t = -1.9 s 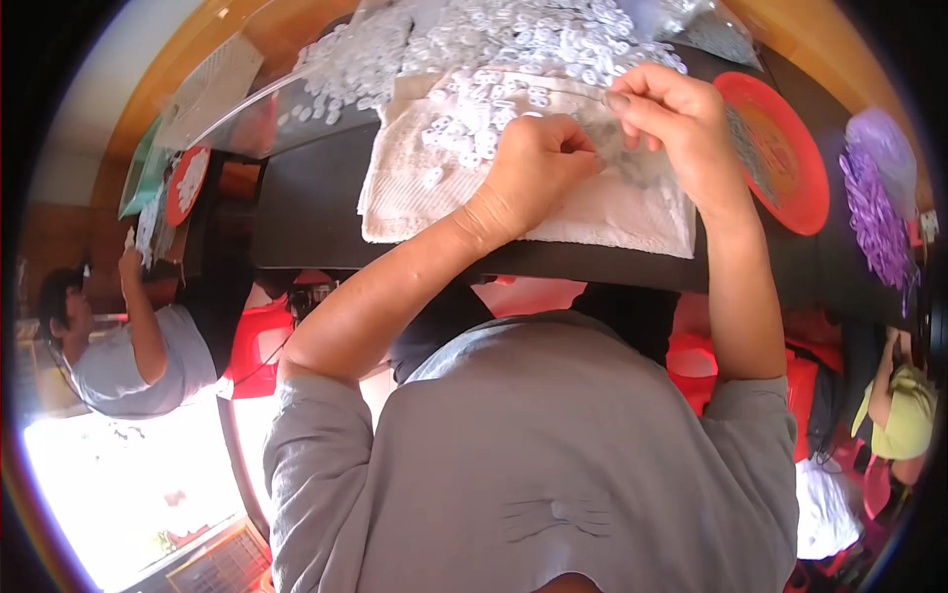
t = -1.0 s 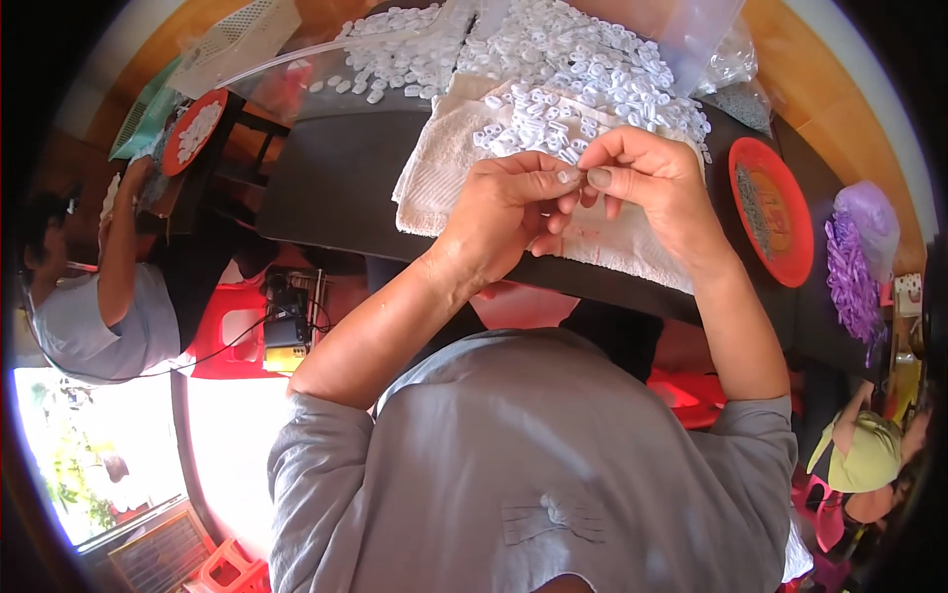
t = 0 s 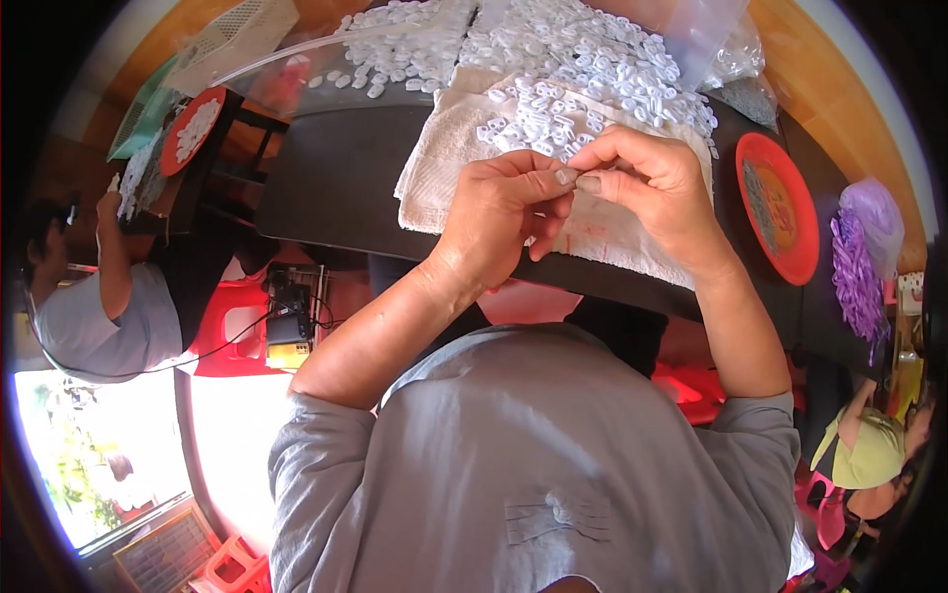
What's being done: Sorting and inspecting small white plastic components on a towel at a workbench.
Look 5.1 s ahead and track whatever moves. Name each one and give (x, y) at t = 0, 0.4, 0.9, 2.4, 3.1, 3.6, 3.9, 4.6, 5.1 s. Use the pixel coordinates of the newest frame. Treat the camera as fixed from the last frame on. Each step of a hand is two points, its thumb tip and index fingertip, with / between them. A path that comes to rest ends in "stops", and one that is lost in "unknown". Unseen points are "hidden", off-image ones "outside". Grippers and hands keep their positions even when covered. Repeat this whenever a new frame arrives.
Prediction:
left hand: (568, 170)/(565, 187) (481, 117)/(480, 118) (479, 136)/(475, 131) (538, 142)/(543, 143) (544, 151)/(544, 149) (537, 153)/(535, 152) (538, 152)/(536, 150) (547, 156)/(545, 162) (543, 155)/(546, 160)
right hand: (597, 178)/(580, 165) (565, 139)/(563, 135) (566, 153)/(565, 148) (579, 143)/(574, 137) (570, 147)/(571, 146) (561, 156)/(556, 154) (569, 150)/(566, 143) (568, 154)/(572, 148) (569, 141)/(573, 145)

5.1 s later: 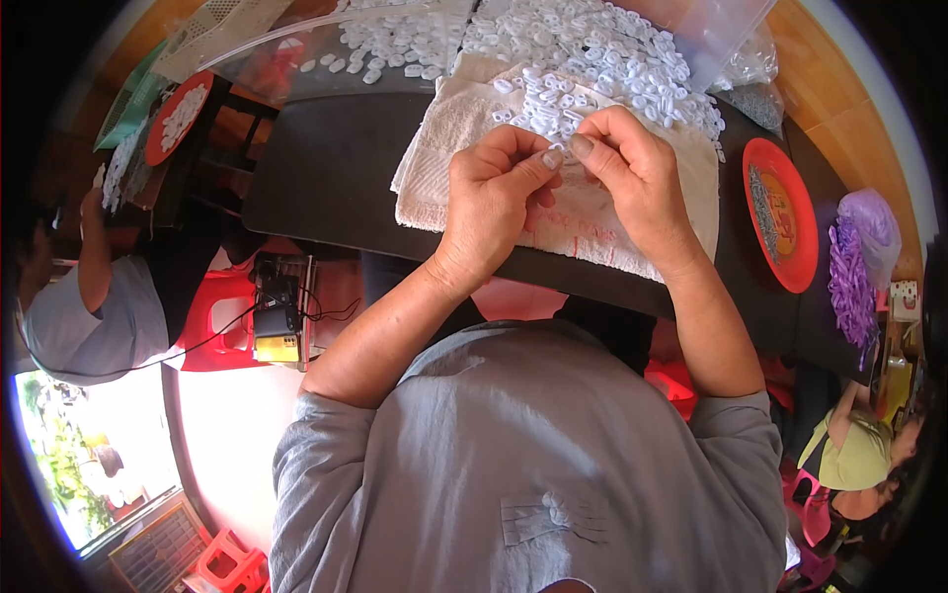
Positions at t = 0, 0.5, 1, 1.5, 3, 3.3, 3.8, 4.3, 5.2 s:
small white oval plastic component: (557, 150) (551, 156) (551, 170) (542, 167) (558, 160) (571, 178) (572, 184) (571, 193) (573, 208)
small white plastic cover piece: hidden hidden hidden hidden (567, 151) (574, 161) (572, 167) (572, 180) (572, 196)
left hand: (552, 153)/(554, 158) (551, 158)/(549, 166) (545, 177)/(541, 181) (539, 168)/(540, 175) (554, 156)/(556, 161) (568, 175)/(559, 154) (569, 189)/(562, 153) (581, 214)/(569, 166) (584, 224)/(573, 189)
right hand: (580, 139)/(584, 143) (566, 154)/(571, 161) (575, 131)/(571, 141) (507, 81)/(512, 76) (583, 151)/(574, 144) (590, 159)/(580, 153) (586, 164)/(581, 162) (586, 162)/(577, 187) (584, 186)/(579, 208)

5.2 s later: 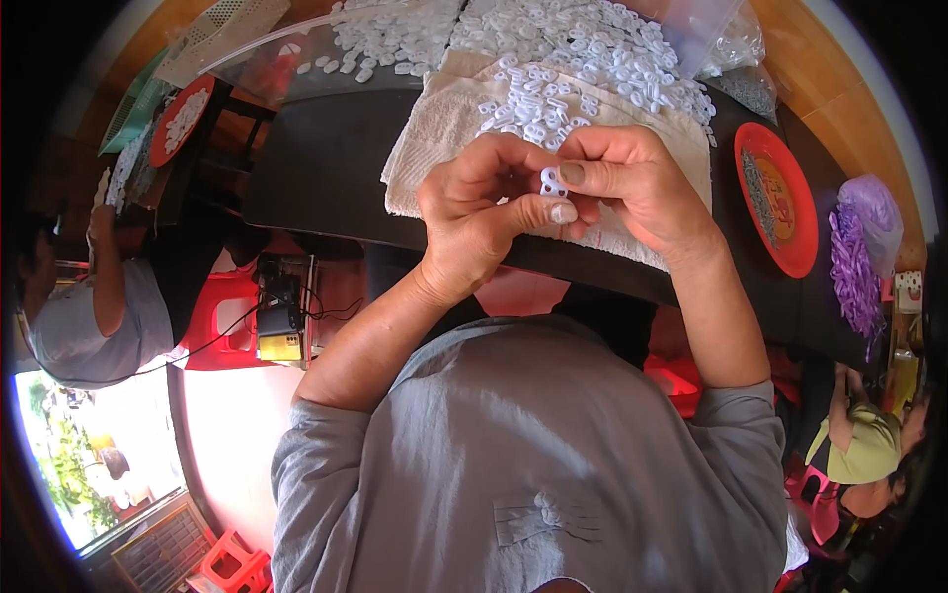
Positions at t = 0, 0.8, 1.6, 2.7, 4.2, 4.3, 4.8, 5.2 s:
small white oval plastic component: (552, 188) (566, 164) hidden hidden hidden hidden hidden hidden
small white plastic cover piece: (551, 176) (565, 154) hidden hidden hidden hidden hidden hidden
left hand: (565, 204)/(552, 169) (579, 181)/(559, 148) outside (579, 125)/(574, 136) (502, 129)/(497, 123) (503, 132)/(499, 126) (540, 149)/(535, 132) (548, 154)/(547, 148)
right hand: (562, 165)/(560, 189) (580, 131)/(573, 158) (632, 89)/(610, 117) (617, 143)/(600, 128) (591, 124)/(588, 124) (592, 124)/(589, 123) (566, 132)/(561, 129) (570, 138)/(563, 130)

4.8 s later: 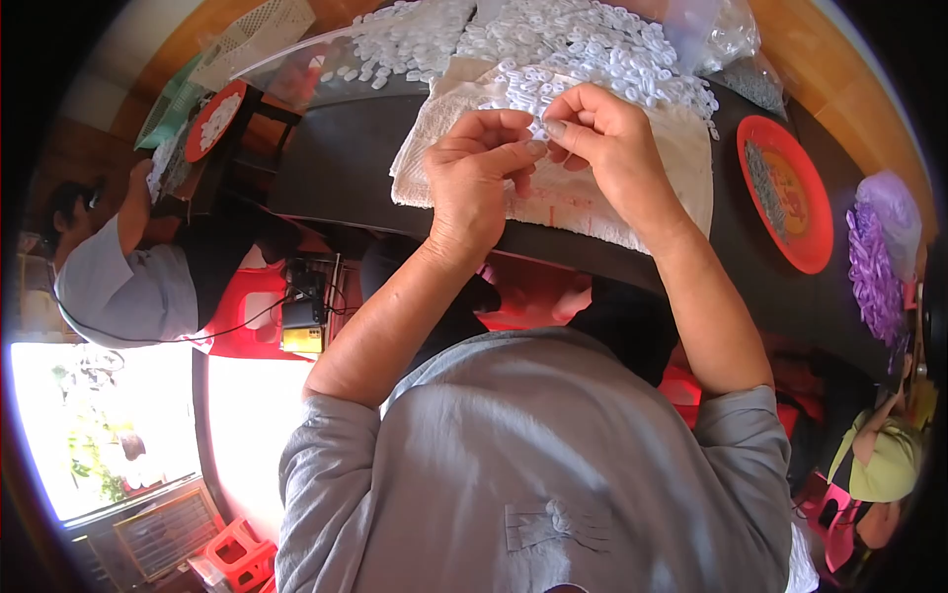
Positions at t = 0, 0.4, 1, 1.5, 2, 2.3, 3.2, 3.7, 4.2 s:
left hand: (531, 142)/(527, 127) (540, 146)/(539, 141) (526, 137)/(529, 137) (526, 139)/(529, 138) (528, 145)/(527, 145) (527, 141)/(525, 145) (528, 144)/(529, 149) stops
right hand: (555, 124)/(550, 123) (559, 130)/(552, 123) (560, 126)/(554, 122) (559, 135)/(555, 130) (557, 147)/(548, 143) (557, 142)/(550, 139) (548, 143)/(547, 143) stops

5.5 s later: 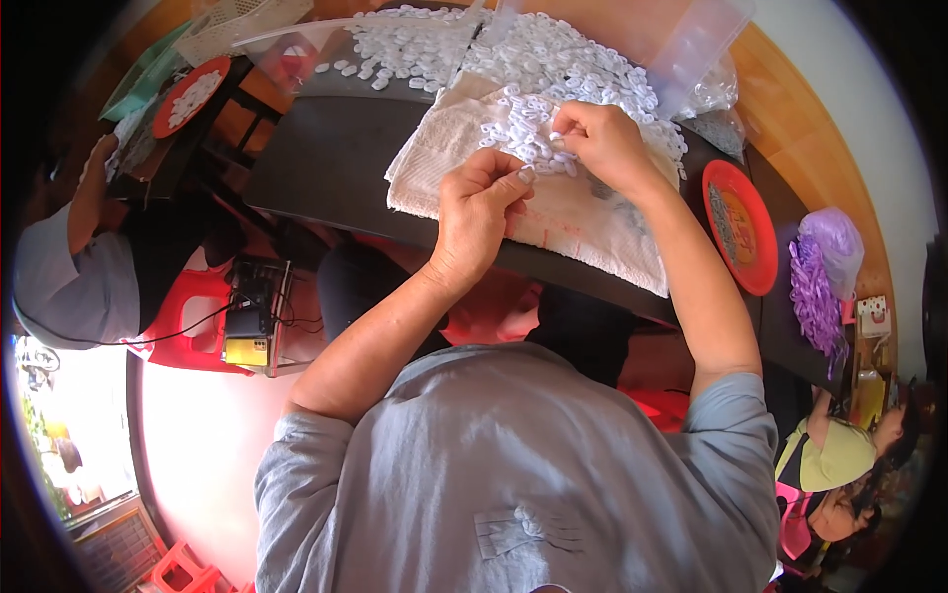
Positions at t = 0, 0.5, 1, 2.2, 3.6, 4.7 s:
small white oval plastic component: (529, 169) (523, 165) (522, 165) (517, 160) (541, 172) (547, 201)
small white plastic cover piece: hidden hidden (574, 196) (547, 160) (551, 167) (547, 196)
left hand: (526, 173)/(526, 179) (518, 168)/(520, 175) (517, 169)/(519, 172) (510, 164)/(514, 168) (539, 173)/(539, 176) (560, 218)/(549, 187)
right hand: (564, 141)/(562, 135) (572, 166)/(568, 164) (576, 194)/(583, 192) (554, 163)/(549, 159) (566, 169)/(559, 169) (562, 188)/(554, 206)

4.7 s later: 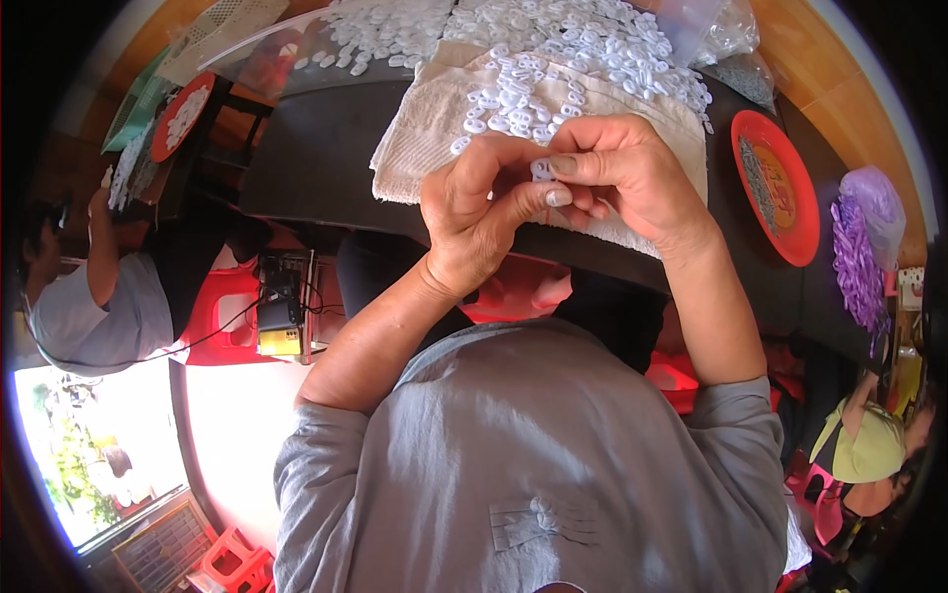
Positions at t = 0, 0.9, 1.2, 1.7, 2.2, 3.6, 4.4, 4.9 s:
left hand: (560, 191)/(542, 157) outside outside (622, 166)/(622, 159) (584, 127)/(579, 135) (559, 118)/(568, 138) (552, 124)/(557, 137) (561, 139)/(556, 126)
right hand: (557, 157)/(553, 178) (620, 87)/(606, 104) (659, 70)/(640, 80) (698, 63)/(674, 66) (612, 117)/(597, 103) (598, 120)/(595, 112) (593, 129)/(590, 131) (594, 126)/(588, 129)

